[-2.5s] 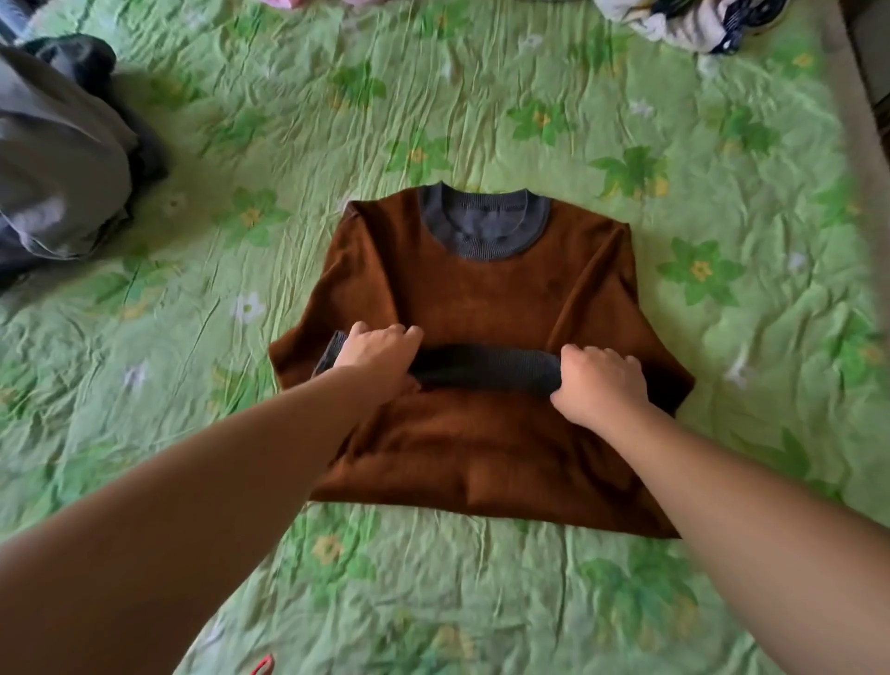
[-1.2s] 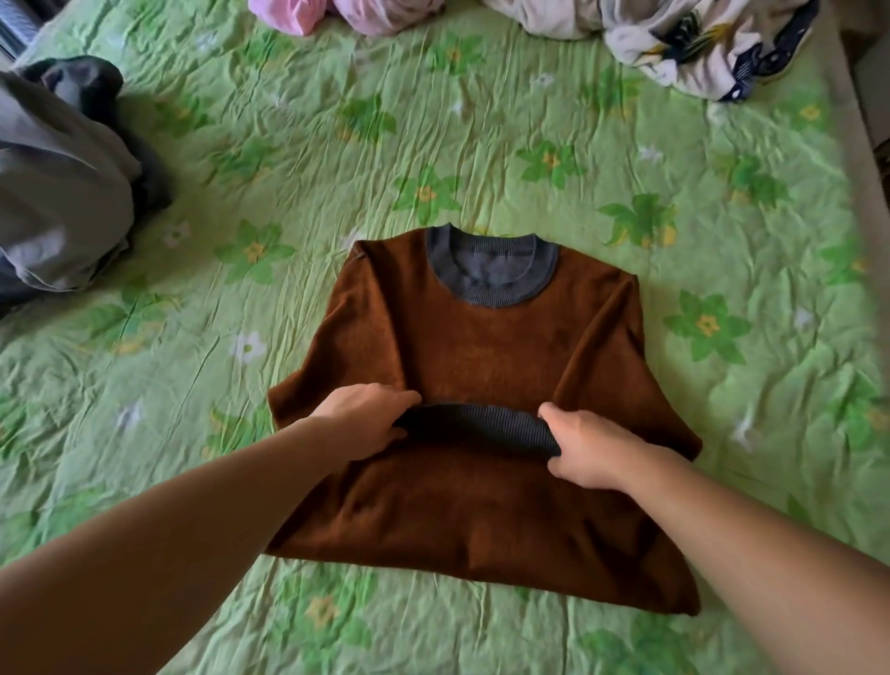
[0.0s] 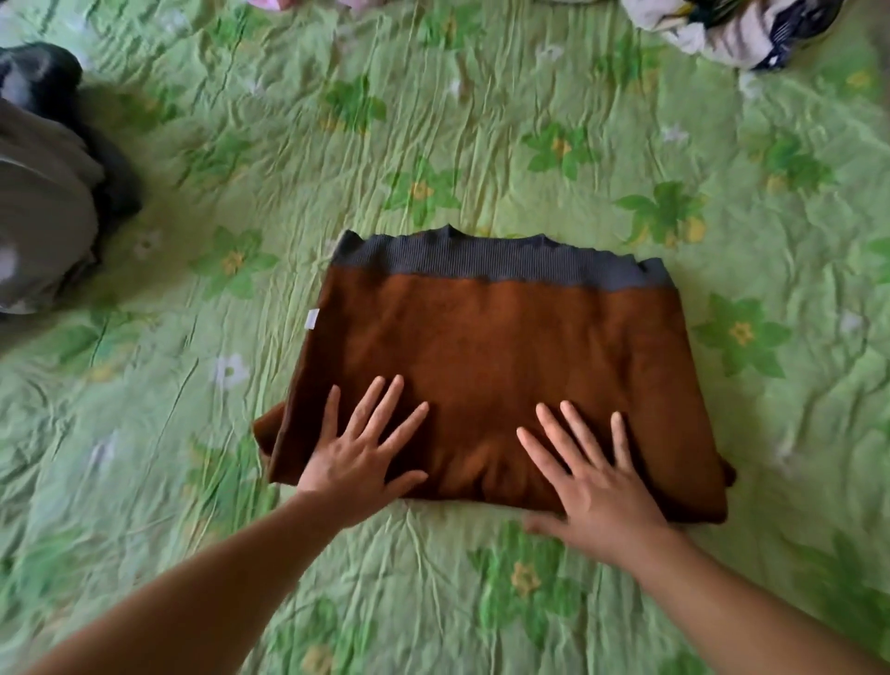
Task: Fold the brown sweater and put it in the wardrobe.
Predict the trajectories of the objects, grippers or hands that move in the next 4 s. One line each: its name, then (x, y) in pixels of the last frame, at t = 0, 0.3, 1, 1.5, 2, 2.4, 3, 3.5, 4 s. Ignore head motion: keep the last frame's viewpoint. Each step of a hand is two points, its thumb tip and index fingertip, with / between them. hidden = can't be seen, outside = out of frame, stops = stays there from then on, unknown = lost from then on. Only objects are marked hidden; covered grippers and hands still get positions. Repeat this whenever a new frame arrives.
brown sweater: (494, 373) (491, 376) (467, 534) (432, 597) (503, 624) (589, 543) (580, 544) (580, 552) (511, 536)
left hand: (426, 473)/(423, 404) (370, 475)/(404, 413) (341, 611)/(336, 534) (276, 597)/(255, 591) outside/(394, 652) outside/(680, 613) (553, 674)/outside (516, 640)/(483, 613) (444, 528)/(424, 464)
right hand: (520, 515)/(522, 433) (566, 471)/(525, 421) (478, 641)/(465, 565) (302, 481)/(252, 463) (437, 475)/(409, 464) (710, 504)/(645, 480) (558, 428)/(568, 359) (607, 450)/(625, 405) (556, 517)/(595, 449)

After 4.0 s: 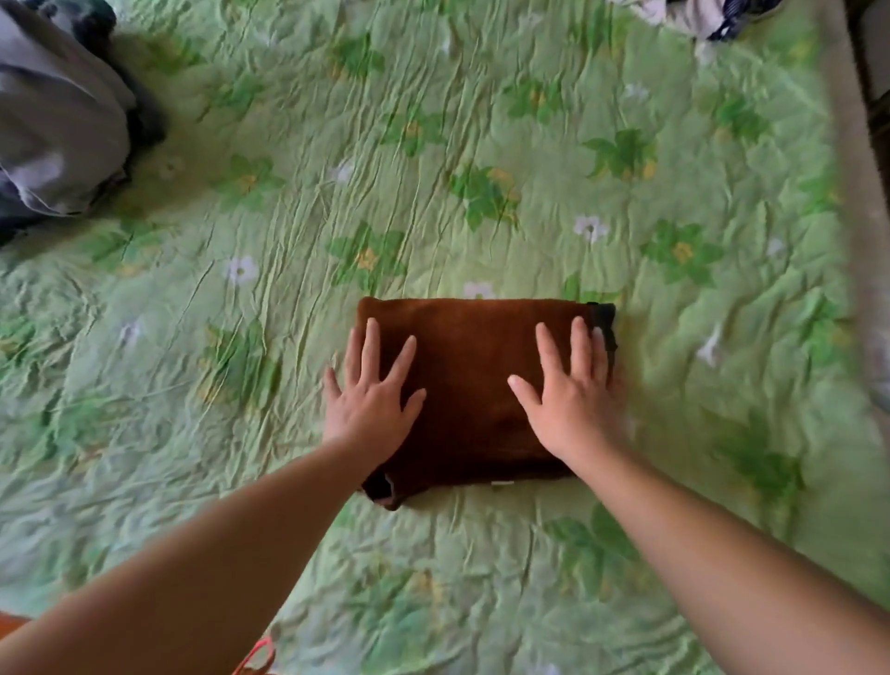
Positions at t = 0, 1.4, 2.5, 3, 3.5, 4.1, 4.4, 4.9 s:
left hand: (420, 386)/(406, 334) outside unknown

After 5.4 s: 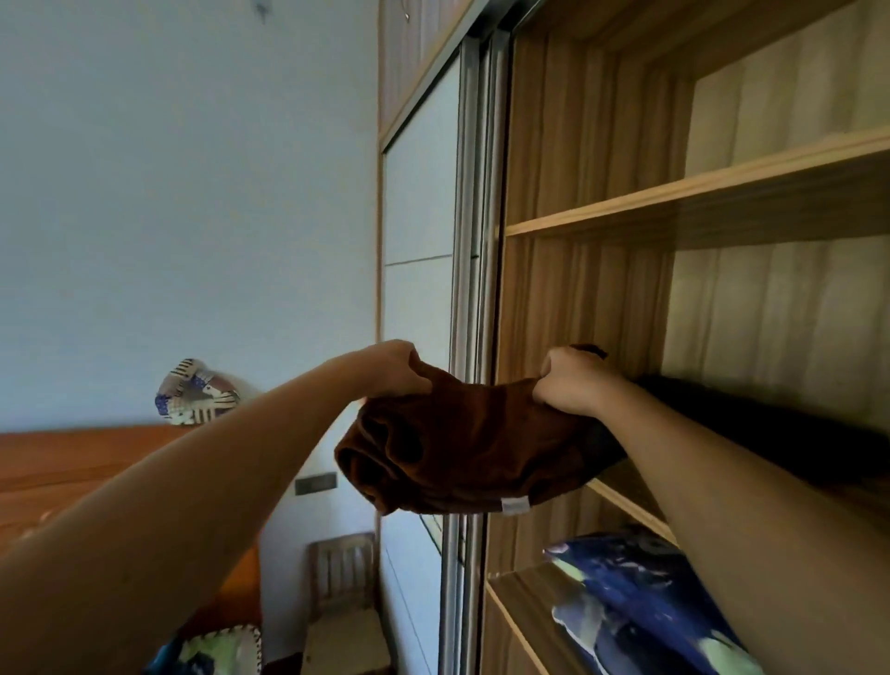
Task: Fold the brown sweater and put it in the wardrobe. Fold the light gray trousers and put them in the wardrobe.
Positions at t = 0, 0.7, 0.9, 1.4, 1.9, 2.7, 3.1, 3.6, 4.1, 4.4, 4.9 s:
brown sweater: (476, 443) (639, 416) (668, 400) (715, 421) (722, 431) (727, 416) (727, 416) (727, 416) hidden hidden hidden
left hand: (430, 387)/(420, 376) (588, 361)/(597, 346) (611, 348)/(622, 330) (643, 362)/(652, 353) (682, 376)/(681, 375) (645, 385)/(645, 369) (655, 402)/(662, 397) (665, 482)/(690, 487) outside unknown
right hand: (537, 391)/(544, 392) (723, 381)/(723, 391) (758, 369)/(753, 376) (758, 396)/(775, 389) (719, 382)/(770, 393) (722, 428)/(761, 419) (719, 433)/(764, 438) (674, 554)/(757, 596) unknown

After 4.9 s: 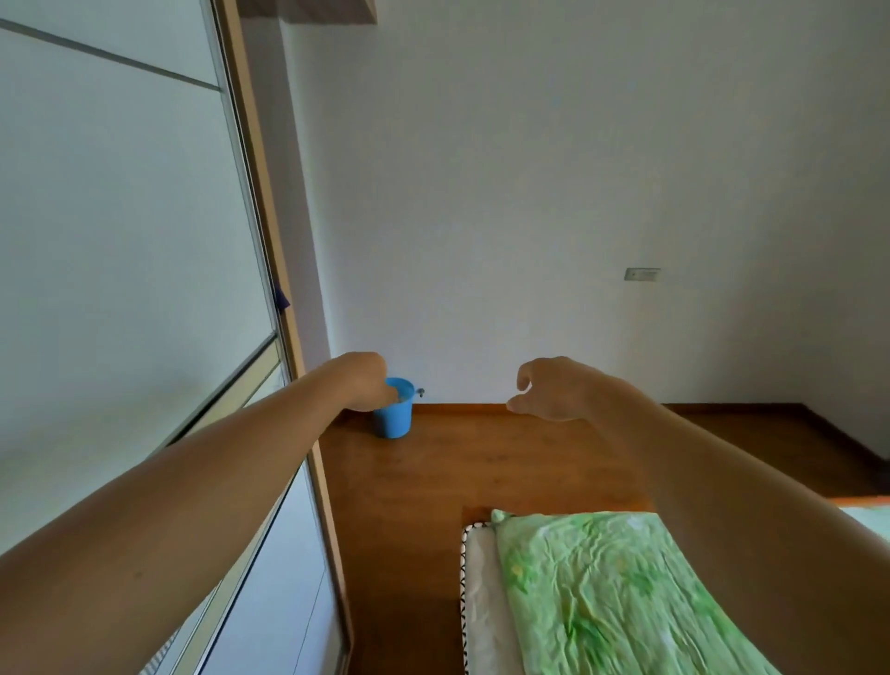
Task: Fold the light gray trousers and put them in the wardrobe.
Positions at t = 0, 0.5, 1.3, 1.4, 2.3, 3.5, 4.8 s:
left hand: (400, 393)/(378, 381) (431, 320)/(421, 316) (496, 275)/(497, 271) (504, 275)/(506, 271) (608, 274)/(617, 272) (873, 287)/outside outside
right hand: (509, 401)/(522, 385) (501, 326)/(514, 324) (542, 288)/(553, 287) (547, 288)/(559, 288) (634, 287)/(643, 292) (889, 307)/outside outside

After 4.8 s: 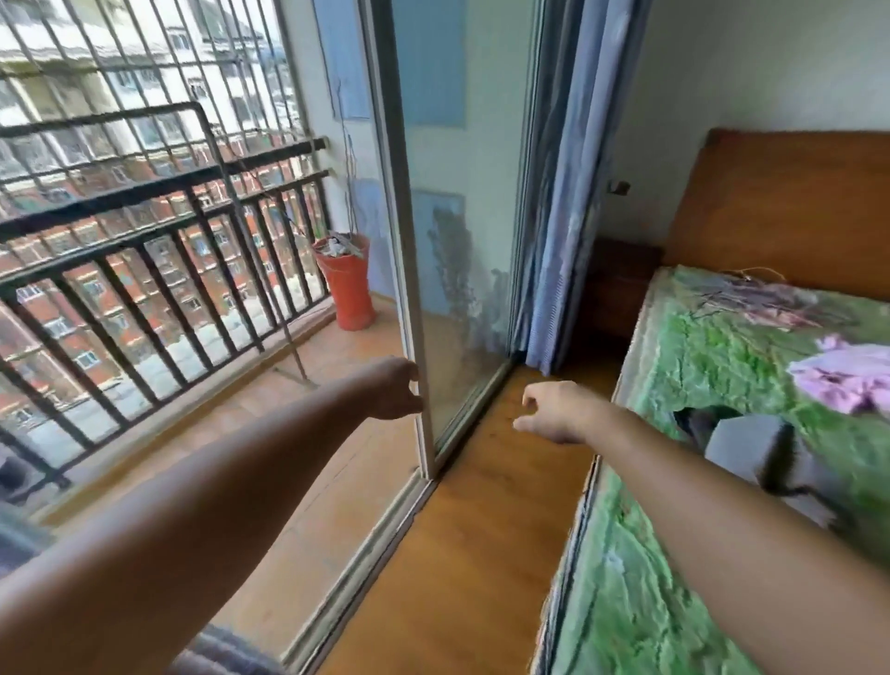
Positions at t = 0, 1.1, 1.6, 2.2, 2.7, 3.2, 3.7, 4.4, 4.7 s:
light gray trousers: (772, 463) (772, 463) (772, 463) (756, 494) (878, 447) outside outside outside outside
left hand: (422, 399)/(416, 377) (757, 388)/(778, 387) (802, 438)/(816, 443) (830, 483)/(829, 494) outside outside outside outside outside
right hand: (513, 424)/(524, 416) (830, 465)/(853, 479) (830, 512)/(842, 527) (831, 542)/(831, 538) outside outside outside outside outside

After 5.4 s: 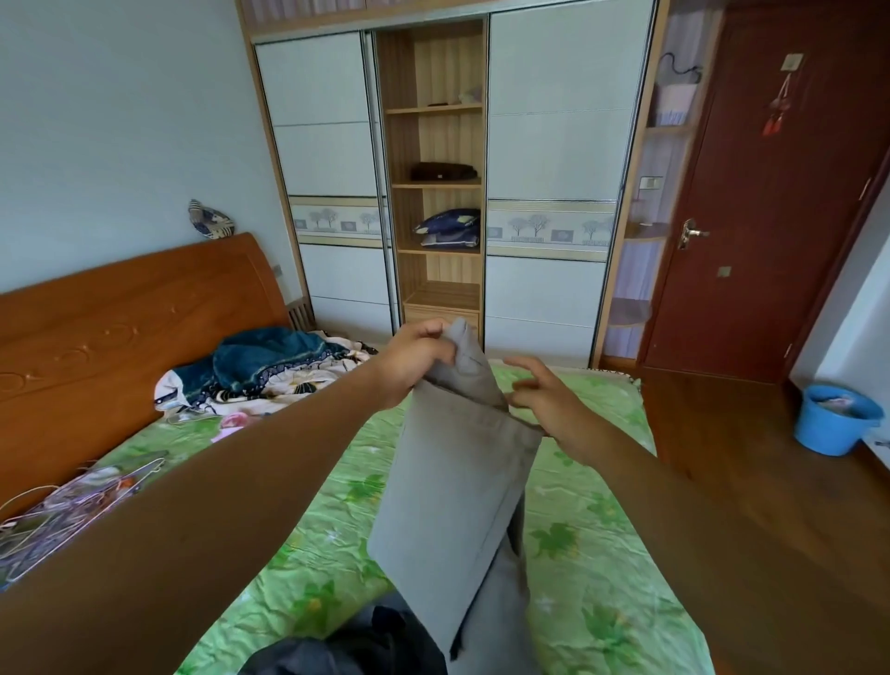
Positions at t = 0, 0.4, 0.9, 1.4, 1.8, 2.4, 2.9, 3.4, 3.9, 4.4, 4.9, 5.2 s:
light gray trousers: (459, 501) (472, 489) (474, 498) (418, 539) (374, 574) (429, 546) (483, 498) (501, 500) (505, 372) (486, 352) (486, 369) (485, 381)
left hand: (445, 364)/(463, 349) (443, 342)/(459, 341) (432, 332)/(448, 335) (433, 392)/(428, 382) (403, 422)/(425, 426) (460, 425)/(472, 427) (429, 405)/(473, 384) (417, 437)/(424, 423) (424, 224)/(430, 213) (427, 208)/(409, 200) (416, 206)/(427, 209) (420, 235)/(438, 252)
right hand: (502, 393)/(496, 371) (500, 412)/(497, 407) (527, 461)/(524, 444) (465, 389)/(455, 413) (448, 415)/(444, 422) (484, 401)/(499, 420) (605, 331)/(614, 341) (660, 311)/(623, 320) (662, 261)/(676, 254) (658, 210)/(672, 224) (669, 207)/(697, 210) (680, 238)/(636, 234)

